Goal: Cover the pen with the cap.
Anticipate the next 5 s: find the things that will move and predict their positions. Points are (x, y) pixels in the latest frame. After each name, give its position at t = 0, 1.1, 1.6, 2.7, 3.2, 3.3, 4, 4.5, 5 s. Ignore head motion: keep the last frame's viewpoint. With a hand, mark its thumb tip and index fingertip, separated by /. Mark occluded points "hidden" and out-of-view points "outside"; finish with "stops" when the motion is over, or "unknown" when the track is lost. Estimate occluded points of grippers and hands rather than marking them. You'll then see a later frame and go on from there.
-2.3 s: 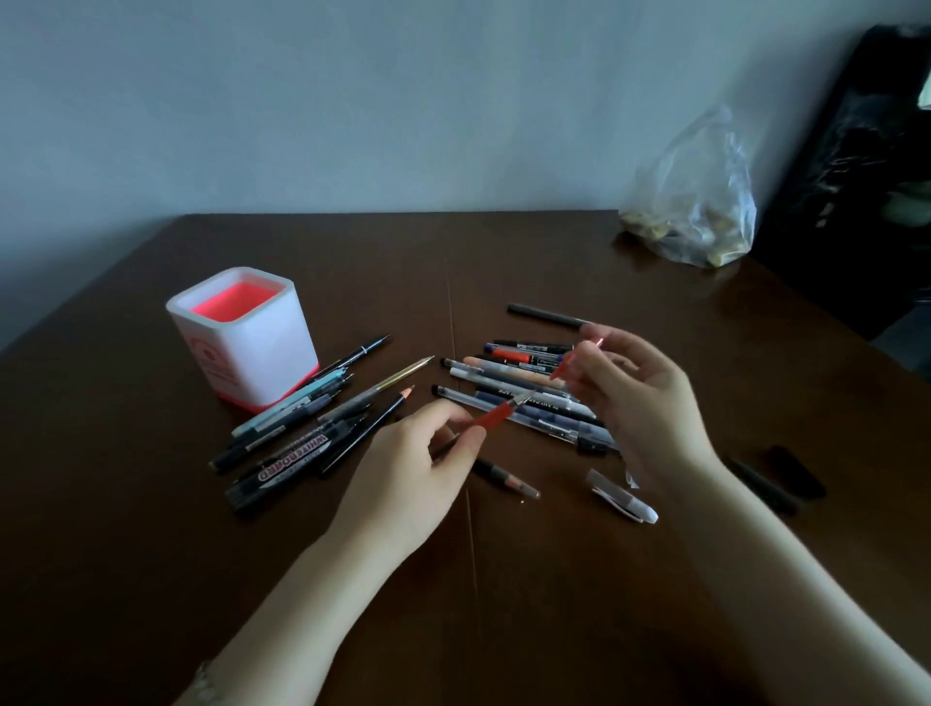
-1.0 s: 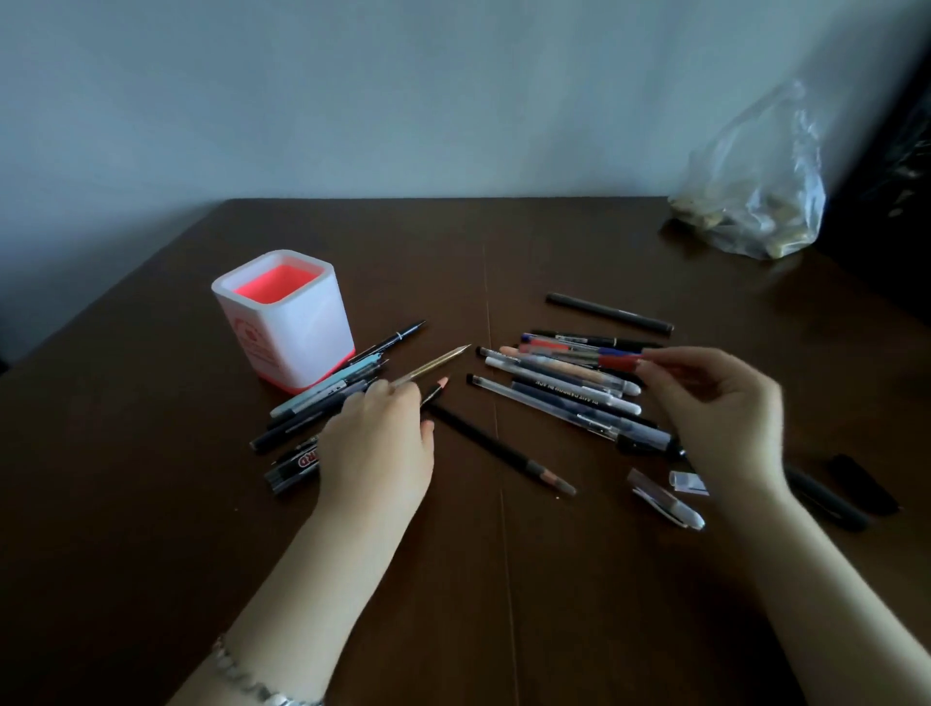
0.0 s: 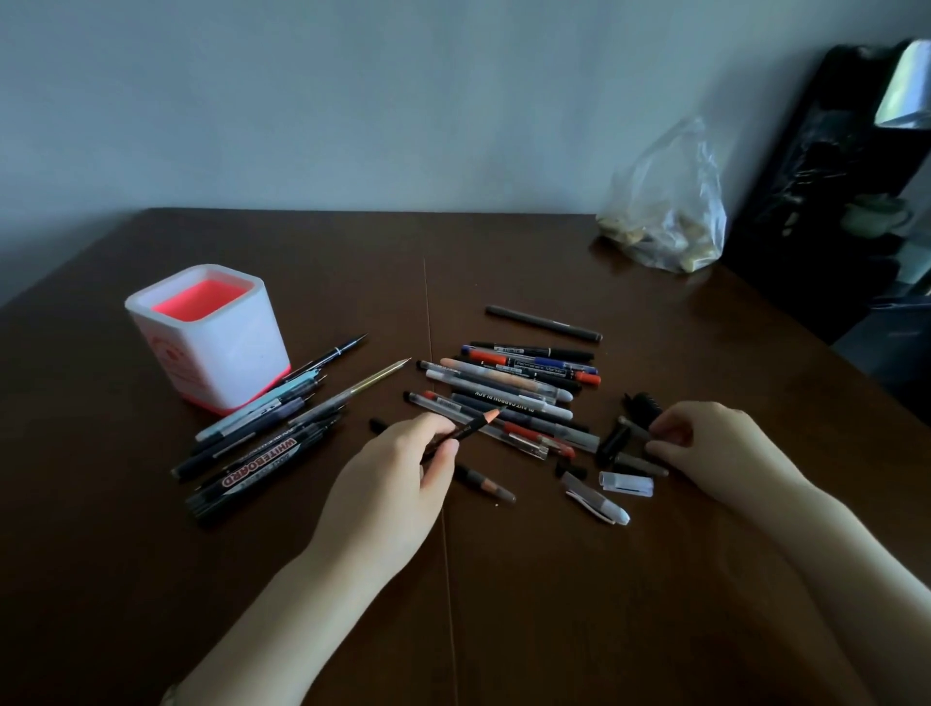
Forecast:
black pencil with pink tip: (460, 434) (449, 425) (461, 432) (485, 395) (503, 394) stops
small clear pencil cap: hidden (522, 397) (530, 408) (532, 405) (553, 411) stops
whiteboard marker: (262, 464) (262, 464) (262, 464) hidden (453, 449) (459, 453) (442, 444) (445, 451) (475, 446)
wide black whiteboard marker cap: (642, 409) (642, 409) (642, 409) (642, 409) (642, 409) (642, 409) (552, 400) (515, 423) (512, 426)
left hand: (454, 429)/(459, 405) (455, 430)/(467, 405) (464, 441)/(476, 416) (291, 446)/(277, 422) (472, 444)/(468, 421) (483, 445)/(478, 423) (471, 443)/(475, 416) (477, 451)/(486, 426) (468, 455)/(486, 448)
right hand: (644, 439)/(644, 421) (535, 379)/(517, 376) (545, 389)/(526, 389) (551, 420)/(545, 396) (627, 383)/(626, 368) (645, 379)/(668, 371) (564, 378)/(543, 379) (531, 402)/(507, 403) (530, 417)/(508, 412)

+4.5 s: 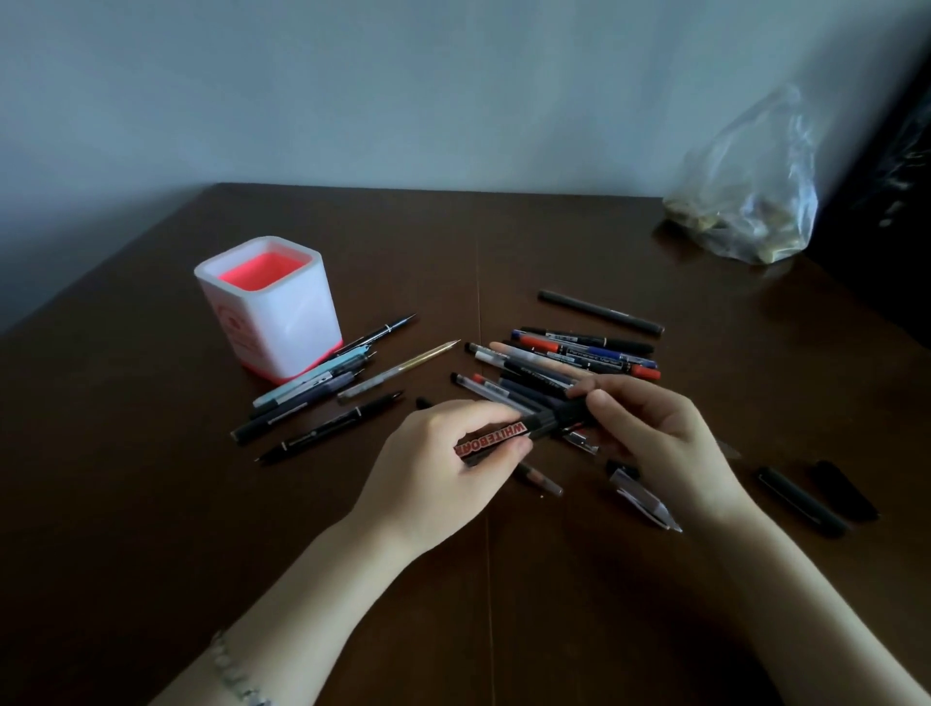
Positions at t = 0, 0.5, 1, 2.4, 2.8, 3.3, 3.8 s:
whiteboard marker: (496, 437) (528, 435) (638, 335) (539, 360) stops
wide black whiteboard marker cap: (572, 413) (571, 417) (696, 350) hidden hidden hidden (600, 393)
black twin-tip marker: (330, 428) (330, 428) (368, 407) (515, 416) (516, 417) (520, 419) (520, 439)
black marker cap with clip: (667, 438) (667, 438) (667, 438) (585, 404) (582, 409) (579, 407) (550, 441)
left hand: (527, 439)/(537, 414) (516, 442)/(537, 437) (369, 401)/(354, 383) (501, 431)/(509, 408) (506, 433)/(515, 407) (506, 435)/(517, 408) (526, 444)/(529, 432)
right hand: (586, 393)/(561, 392) (587, 409)/(563, 401) (721, 338)/(704, 326) (605, 388)/(578, 386) (600, 394)/(572, 390) (599, 391)/(572, 388) (558, 431)/(539, 416)

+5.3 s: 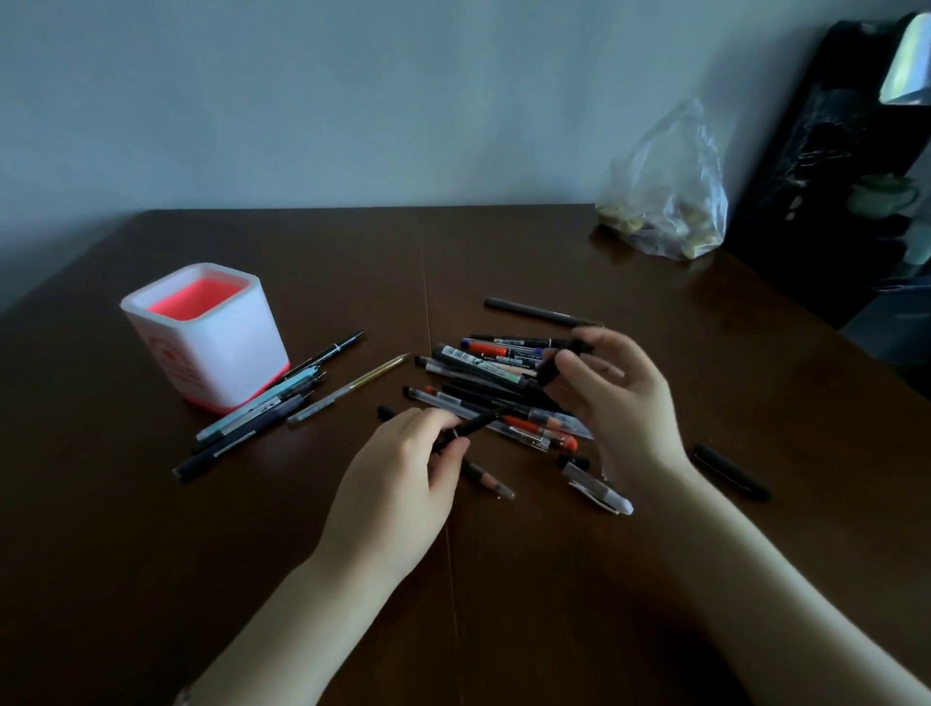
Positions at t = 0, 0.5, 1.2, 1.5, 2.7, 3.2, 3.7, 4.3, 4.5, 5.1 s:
black twin-tip marker: (455, 432) (473, 428) (468, 375) (410, 409) (473, 448) (485, 452) (482, 447) (516, 353) stops
black marker cap with clip: (560, 362) (528, 391) (519, 389) (464, 446) hidden hidden hidden (476, 341) stops
small black marker cap: hidden hidden hidden (623, 455) (542, 408) (514, 441) (521, 436) hidden hidden hidden
left hand: (464, 447)/(470, 419) (470, 446)/(474, 417) (449, 388)/(409, 358) (396, 368)/(430, 370) (490, 445)/(498, 421) (487, 446)/(499, 439) (489, 445)/(486, 438) (344, 405)/(342, 366) (340, 426)/(335, 381) (358, 418)/(348, 413)
right hand: (561, 357)/(569, 333) (530, 394)/(541, 374) (527, 403)/(544, 396) (448, 480)/(471, 455) (531, 413)/(528, 401) (505, 442)/(495, 435) (505, 438)/(494, 432) (572, 353)/(561, 337) (625, 392)/(612, 382) (619, 471)/(595, 466)

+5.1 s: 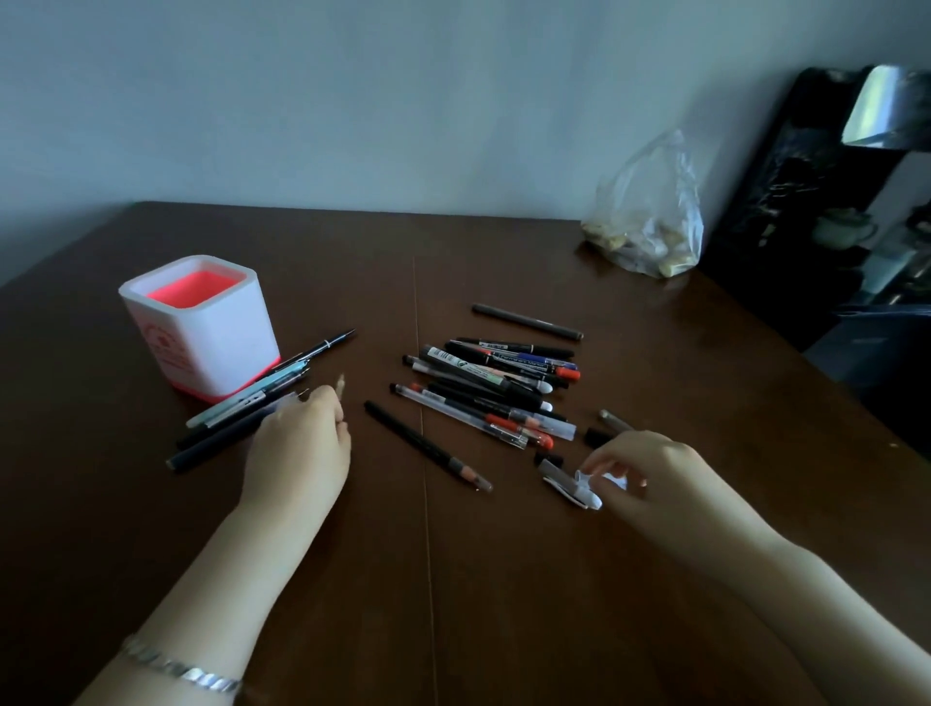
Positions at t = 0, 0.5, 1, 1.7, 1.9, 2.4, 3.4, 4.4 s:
gold gel pen: (337, 395) (410, 399) (456, 430) (457, 429) (461, 430) (466, 429) (508, 376) hidden
long clear pen cap: (618, 424) (618, 424) (623, 419) (533, 382) (521, 388) (496, 400) (545, 393) hidden
dark blue gel pen: (233, 432) (233, 432) (233, 432) (233, 432) (233, 432) (233, 432) (441, 431) (430, 417)
frosted pen cap: (611, 480) (611, 480) (611, 480) (611, 480) (611, 480) (611, 480) (611, 480) (513, 372)
clear cap with white tip and clip: (570, 486) (568, 480) (555, 464) stops
left hand: (347, 411)/(338, 406) (419, 394)/(423, 385) (455, 425)/(462, 417) (457, 428)/(468, 429) (460, 432)/(473, 433) (462, 436)/(475, 424) (458, 427)/(458, 416) (446, 421)/(453, 414)
right hand: (592, 468)/(569, 463) (560, 480)/(555, 454) (616, 408)/(622, 387) (538, 375)/(545, 345) (529, 380)/(535, 349) (504, 413)/(497, 373) (592, 379)/(585, 373) (513, 376)/(521, 341)

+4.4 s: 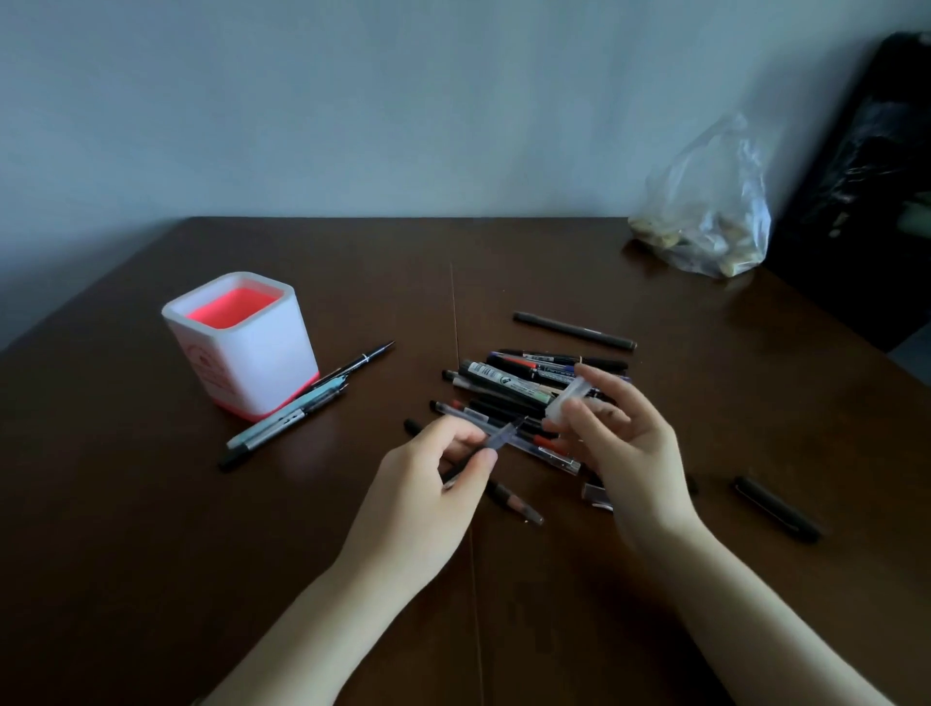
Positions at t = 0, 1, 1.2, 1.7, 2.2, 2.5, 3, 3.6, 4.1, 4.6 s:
dark blue gel pen: (477, 454) (477, 454) (474, 455) (483, 468) (471, 474) (482, 474) (523, 380) (553, 440) (552, 478) (552, 478)
frosted pen cap: (569, 400) (584, 417) (563, 409) (527, 450) (519, 460) (517, 468) (568, 386) (601, 435) (600, 501) (600, 501)
black gel pen with clear barrel: (285, 426) (285, 426) (285, 426) (285, 426) (285, 426) (285, 426) (367, 436) (489, 450) (497, 466) (499, 474)
clear cap with white tip and clip: (599, 496) (599, 496) (599, 496) (599, 496) (599, 496) (599, 496) (599, 496) (599, 496) (650, 512) (617, 453)
left hand: (492, 448)/(498, 441) (498, 452)/(505, 443) (494, 451)/(504, 441) (510, 468)/(512, 444) (504, 467)/(514, 453) (506, 472)/(525, 466) (308, 409)/(300, 389) (489, 444)/(492, 427) (494, 463)/(500, 445) (503, 470)/(513, 453)
right hand: (564, 398)/(574, 360) (575, 406)/(565, 371) (569, 409)/(560, 399) (548, 439)/(521, 432) (537, 457)/(512, 445) (525, 465)/(503, 453) (586, 390)/(576, 370) (627, 427)/(620, 422) (642, 510)/(640, 499) (617, 443)/(606, 432)

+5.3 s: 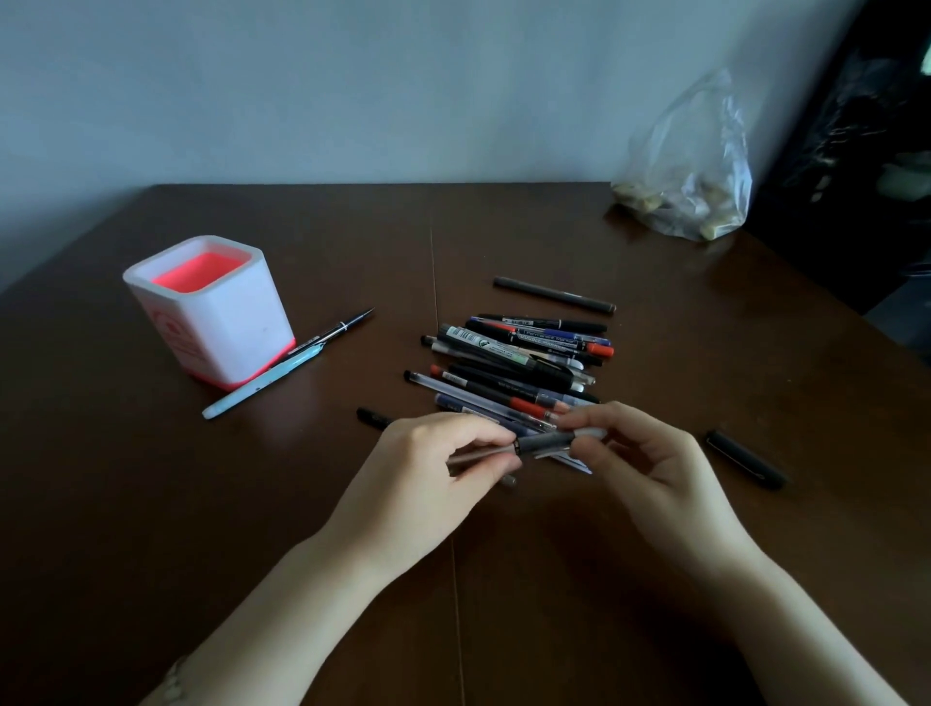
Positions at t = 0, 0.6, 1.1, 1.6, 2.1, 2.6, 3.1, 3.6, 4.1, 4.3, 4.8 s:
black marker cap with clip: (647, 427) (647, 427) (647, 427) (645, 457) (677, 483) (672, 499) stops
black gel pen with clear barrel: (493, 451) (483, 441) (486, 434) (484, 404) (488, 441) (519, 449) (457, 421) (453, 424) (452, 428) (459, 423) (457, 421)
clear cap with white tip and clip: (567, 440) (590, 433) (649, 398) (658, 410) stops
long black pen cap: (745, 459) (745, 459) (745, 459) (745, 459) (745, 459) (743, 456) (567, 345) (549, 367) (511, 394) (511, 397) (508, 417)
black pencil with copper end: (436, 447) (421, 484) (391, 518) (399, 514) (446, 440) (452, 424) (452, 424) (452, 424) (425, 457) (416, 473) (398, 526)
left hand: (517, 461)/(525, 433) (505, 444)/(505, 433) (500, 437)/(494, 429) (490, 406)/(483, 401) (480, 441)/(473, 437) (521, 440)/(516, 425) (470, 423)/(467, 406) (479, 430)/(481, 414) (483, 432)/(480, 413) (480, 430)/(480, 412) (435, 395)/(428, 377)
right hand: (565, 440)/(549, 423) (586, 428)/(573, 417) (667, 402)/(664, 380) (630, 448)/(623, 426) (642, 469)/(630, 455) (732, 452)/(726, 420) (562, 342)/(560, 331) (549, 366)/(552, 337) (508, 398)/(506, 356) (508, 402)/(506, 358) (488, 431)/(484, 408)

